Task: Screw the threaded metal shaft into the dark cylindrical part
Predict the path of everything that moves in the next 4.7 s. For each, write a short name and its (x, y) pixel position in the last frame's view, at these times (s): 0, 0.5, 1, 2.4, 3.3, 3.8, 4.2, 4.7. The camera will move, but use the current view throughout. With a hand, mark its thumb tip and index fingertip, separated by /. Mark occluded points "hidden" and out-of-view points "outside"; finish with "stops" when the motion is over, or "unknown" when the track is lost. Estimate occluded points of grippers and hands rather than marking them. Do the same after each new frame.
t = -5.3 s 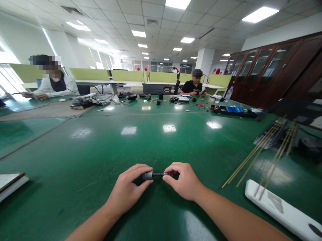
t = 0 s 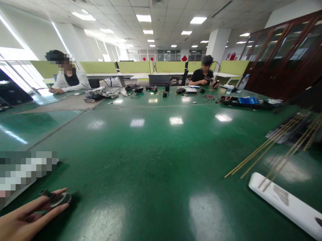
dark and silver cylindrical part with metal shaft: hidden (142, 170) (156, 171) (158, 170) (157, 169) stops
small dark coil spring: hidden (149, 165) (165, 169) (168, 168) (169, 168) stops

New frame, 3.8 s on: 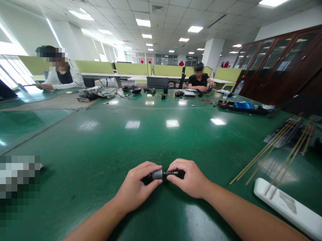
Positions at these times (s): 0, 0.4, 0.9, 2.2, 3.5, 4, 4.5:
small dark coil spring: (172, 173) (172, 173) (172, 172) (176, 169) (188, 162) (184, 173) (179, 187)
left hand: (159, 180)/(163, 169) (159, 179)/(162, 168) (158, 178)/(162, 168) (155, 174)/(158, 165) unknown
right hand: (170, 177)/(169, 175) (170, 176)/(169, 174) (171, 176)/(169, 174) (173, 172)/(172, 172) (179, 160)/(181, 168) (179, 160)/(180, 166) (180, 192)/(176, 184)

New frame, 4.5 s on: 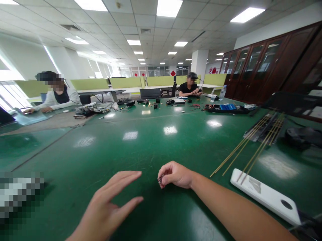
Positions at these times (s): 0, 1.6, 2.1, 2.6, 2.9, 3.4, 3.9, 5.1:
dark and silver cylindrical part with metal shaft: hidden hidden hidden (118, 175) (143, 173) (146, 173) stops
small dark coil spring: (160, 181) hidden hidden hidden (150, 170) (155, 172) stops
right hand: (161, 184)/(159, 180) (160, 185)/(154, 182) (160, 185)/(153, 182) (157, 170)/(157, 166) (159, 175)/(155, 161) (157, 177)/(153, 168) (155, 177)/(153, 174) (155, 177)/(153, 174)

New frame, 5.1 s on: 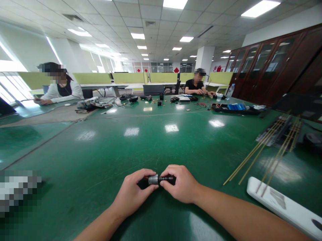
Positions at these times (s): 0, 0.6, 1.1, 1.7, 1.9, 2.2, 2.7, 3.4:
dark and silver cylindrical part with metal shaft: (153, 179) (153, 180) (152, 179) (150, 178) (150, 177) (150, 177) (148, 176) (147, 174)
small dark coil spring: (165, 179) (165, 178) (165, 177) (165, 176) (165, 175) (166, 175) (166, 174) (168, 173)
left hand: (155, 184)/(155, 174) (155, 184)/(155, 175) (154, 183)/(154, 174) (153, 182)/(152, 172) (152, 182)/(152, 172) (152, 182)/(152, 172) (150, 181)/(150, 171) (149, 180)/(149, 169)
right hand: (163, 183)/(161, 179) (163, 182)/(161, 180) (163, 181)/(162, 179) (162, 180)/(163, 178) (163, 179)/(163, 178) (163, 178)/(163, 178) (164, 178)/(164, 177) (165, 176)/(165, 176)

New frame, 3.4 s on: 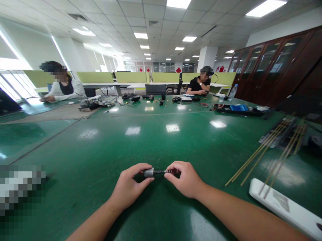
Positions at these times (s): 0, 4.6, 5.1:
dark and silver cylindrical part with metal shaft: (149, 173) hidden (157, 169)
small dark coil spring: (170, 171) hidden (164, 167)
right hand: (167, 174)/(167, 174) (171, 180)/(167, 173) (170, 178)/(166, 159)

